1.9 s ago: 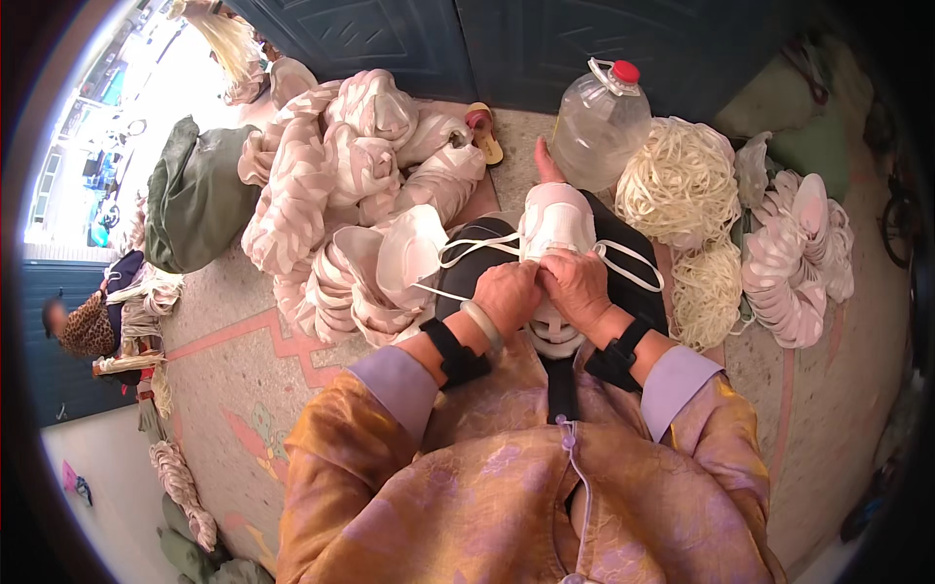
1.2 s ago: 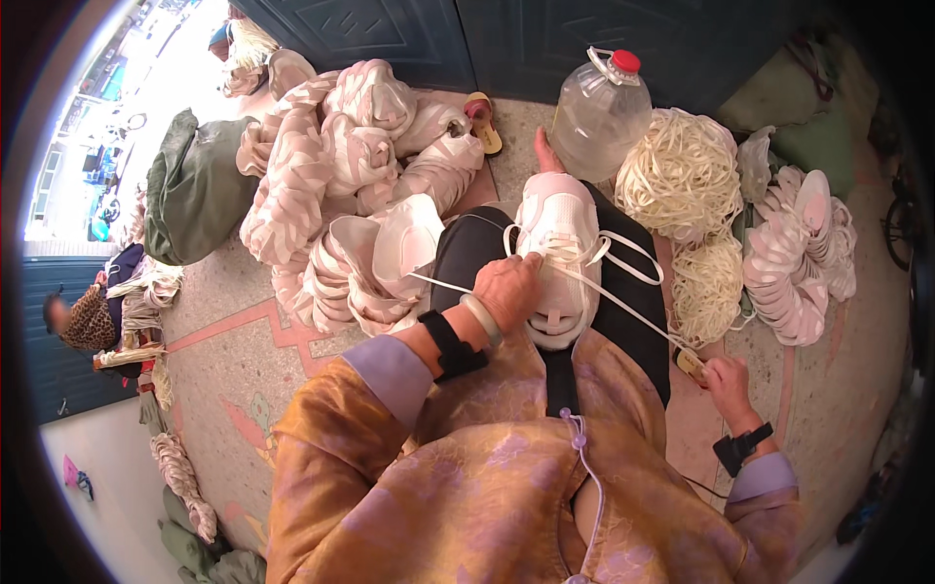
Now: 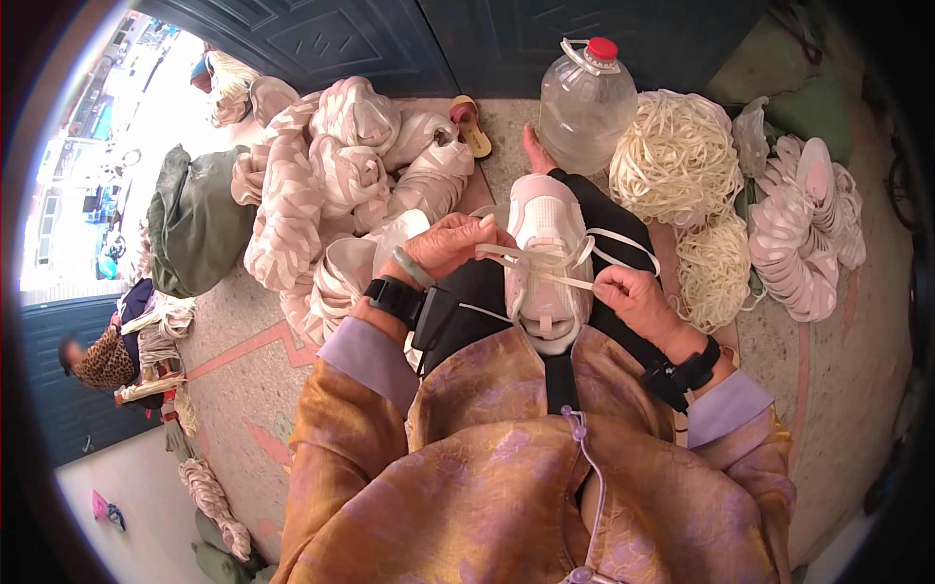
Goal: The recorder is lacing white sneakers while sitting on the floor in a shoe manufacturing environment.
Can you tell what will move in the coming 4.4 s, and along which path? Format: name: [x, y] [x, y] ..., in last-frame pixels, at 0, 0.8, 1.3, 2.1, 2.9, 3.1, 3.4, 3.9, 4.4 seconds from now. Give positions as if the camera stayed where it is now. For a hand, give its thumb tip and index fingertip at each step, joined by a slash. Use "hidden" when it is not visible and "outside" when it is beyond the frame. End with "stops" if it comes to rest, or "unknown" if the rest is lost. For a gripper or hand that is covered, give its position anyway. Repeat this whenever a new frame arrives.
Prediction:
flat white shoelace: [552, 264] [564, 267] [568, 270] [568, 258] [582, 247] [582, 244] [570, 260] [537, 261] [552, 263]
left hand: [490, 222]/[500, 251] [517, 276]/[516, 260] [529, 287]/[515, 261] [536, 270]/[530, 256] [569, 273]/[559, 271] [574, 269]/[564, 270] [536, 286]/[524, 289] [350, 342]/[346, 340] [513, 277]/[513, 266]
right hand: [595, 290]/[601, 292] [709, 333]/[712, 342] [646, 311]/[653, 287] [587, 278]/[597, 256] [584, 279]/[586, 265] [584, 279]/[582, 265] [589, 283]/[582, 262] [577, 287]/[577, 261] [585, 258]/[590, 246]

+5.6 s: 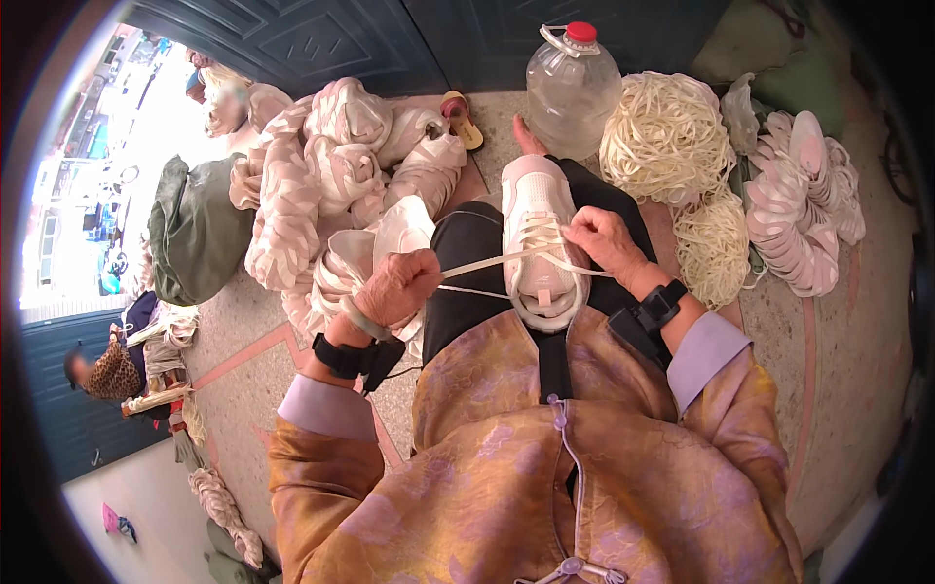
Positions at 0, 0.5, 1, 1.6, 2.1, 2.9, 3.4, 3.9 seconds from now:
flat white shoelace: [532, 250] [501, 276] [584, 239] [623, 237] [549, 244] [534, 246] [557, 239] [541, 233]
left hand: [437, 278]/[431, 284] [480, 290]/[470, 289] [539, 254]/[546, 246] [598, 261]/[610, 247] [268, 184]/[278, 151] [236, 221]/[242, 219] [528, 254]/[529, 252] [522, 257]/[519, 252]
right hand: [567, 231]/[577, 235] [496, 265]/[494, 277] [822, 95]/[788, 61] [843, 202]/[830, 173] [840, 243]/[835, 219] [814, 249]/[811, 236] [600, 243]/[591, 241] [560, 263]/[556, 248]

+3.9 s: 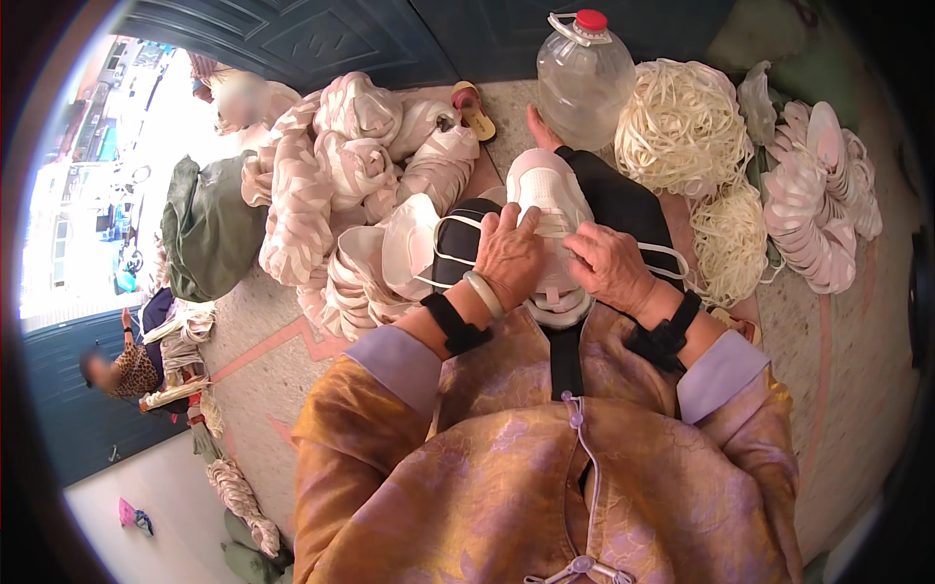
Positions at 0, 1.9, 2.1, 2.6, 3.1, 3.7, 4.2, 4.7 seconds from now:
flat white shoelace: [554, 229] [562, 225] [567, 224] [579, 240] [577, 239] [577, 243] [587, 242] [574, 239]
left hand: [535, 254]/[532, 249] [552, 251]/[555, 247] [551, 252]/[556, 247] [546, 259]/[541, 247] [549, 278]/[534, 262] [519, 248]/[517, 246] [533, 250]/[535, 246] [537, 257]/[540, 251]
right hand: [574, 261]/[570, 245] [575, 242]/[579, 239] [585, 236]/[589, 234] [677, 278]/[676, 270] [643, 265]/[648, 269] [720, 244]/[713, 238] [659, 163]/[655, 165] [621, 213]/[610, 210]

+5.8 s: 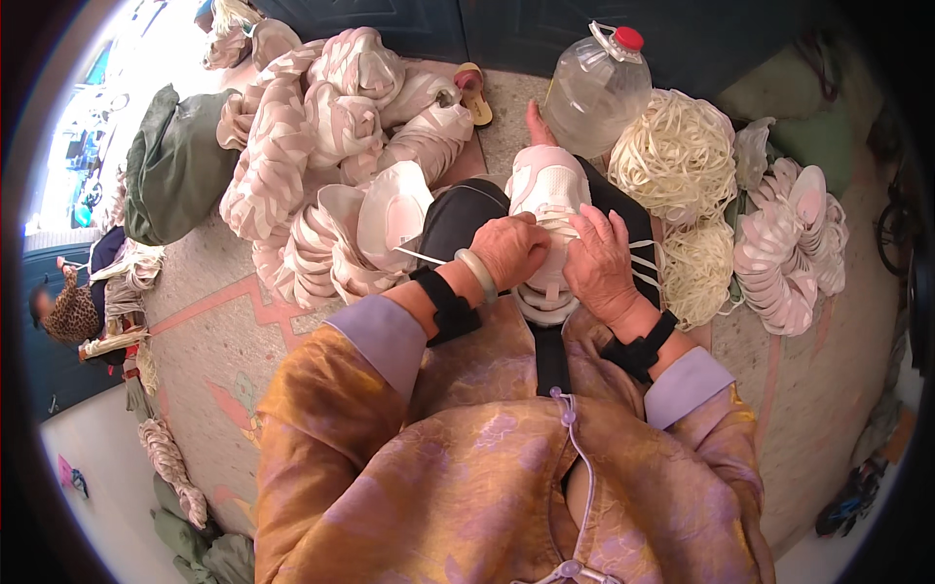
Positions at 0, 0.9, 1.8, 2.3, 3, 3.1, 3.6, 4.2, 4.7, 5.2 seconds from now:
left hand: [540, 251]/[540, 249] [532, 254]/[538, 243] [531, 255]/[538, 239] [532, 245]/[534, 239] [424, 239]/[424, 218] [483, 238]/[484, 215] [499, 237]/[498, 238] [482, 258]/[473, 263] [394, 249]/[388, 253] [363, 270]/[363, 271]
right hand: [571, 257]/[576, 248] [562, 247]/[559, 236] [560, 240]/[560, 232] [563, 257]/[559, 246] [593, 228]/[596, 221] [593, 231]/[595, 224] [594, 237]/[598, 239] [574, 237]/[585, 242] [578, 259]/[589, 247] [665, 285]/[668, 282]

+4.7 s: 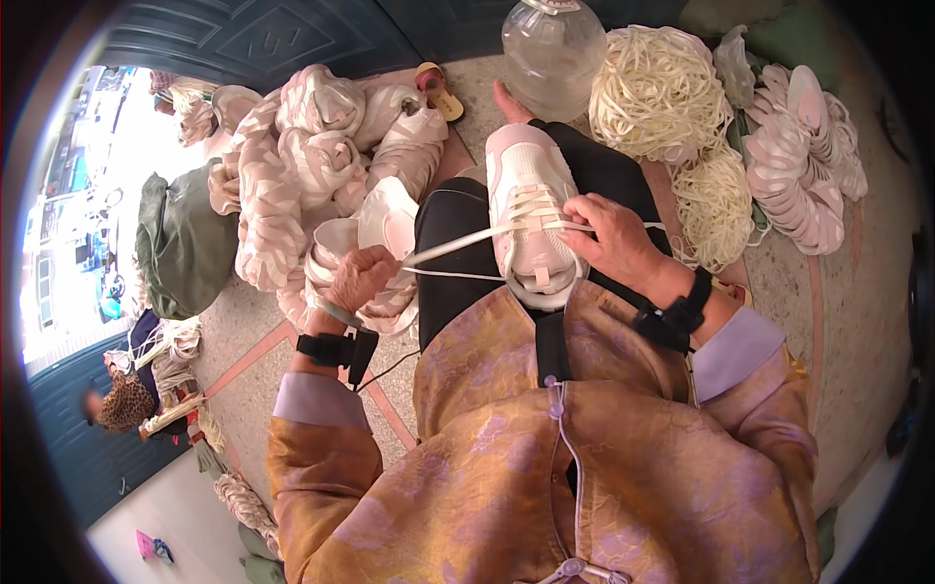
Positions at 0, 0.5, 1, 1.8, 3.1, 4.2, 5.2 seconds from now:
left hand: [390, 271]/[385, 277] [367, 298]/[368, 299] [318, 274]/[322, 292] [479, 200]/[479, 210] [497, 228]/[493, 227] [495, 224]/[501, 216] [508, 242]/[500, 224]
right hand: [567, 234]/[575, 219] [671, 236]/[673, 232] [757, 238]/[755, 233] [578, 204]/[572, 203] [577, 216]/[575, 209] [571, 249]/[573, 224] [577, 223]/[586, 213]

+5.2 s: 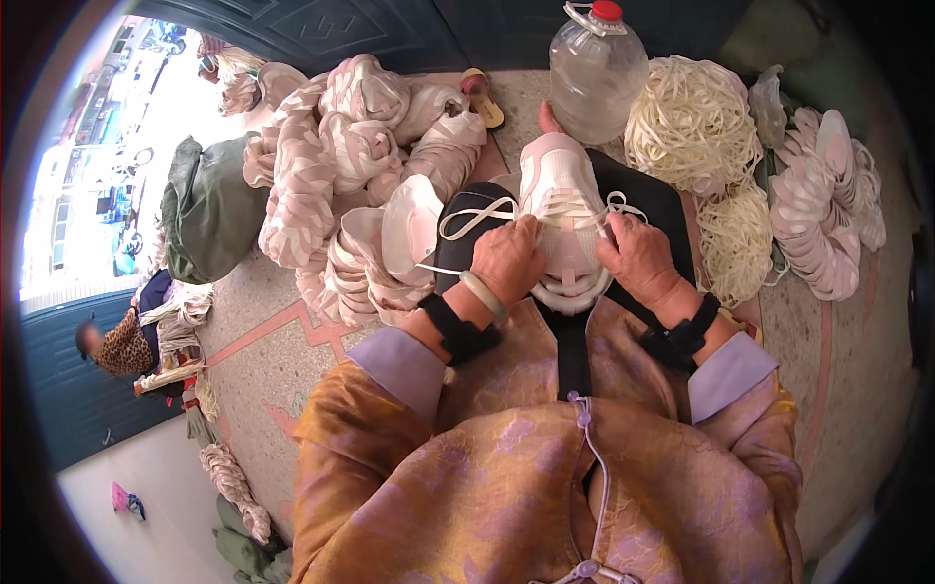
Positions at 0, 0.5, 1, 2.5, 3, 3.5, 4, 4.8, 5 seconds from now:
flat white shoelace: [560, 213] [555, 204] [542, 206] [569, 220] [574, 227] [585, 215] [600, 215] [563, 224] [566, 221]
left hand: [536, 246]/[531, 228] [539, 235]/[536, 220] [543, 244]/[546, 222] [531, 180]/[525, 212] [541, 181]/[543, 216] [566, 229]/[574, 219] [583, 228]/[584, 219] [451, 245]/[447, 235] [509, 236]/[508, 224]
right hand: [605, 237]/[615, 228] [586, 229]/[591, 226] [570, 237]/[575, 240] [621, 272]/[621, 259] [693, 310]/[694, 319] [584, 240]/[598, 227] [599, 242]/[600, 234] [606, 221]/[610, 215] [600, 209]/[600, 208]

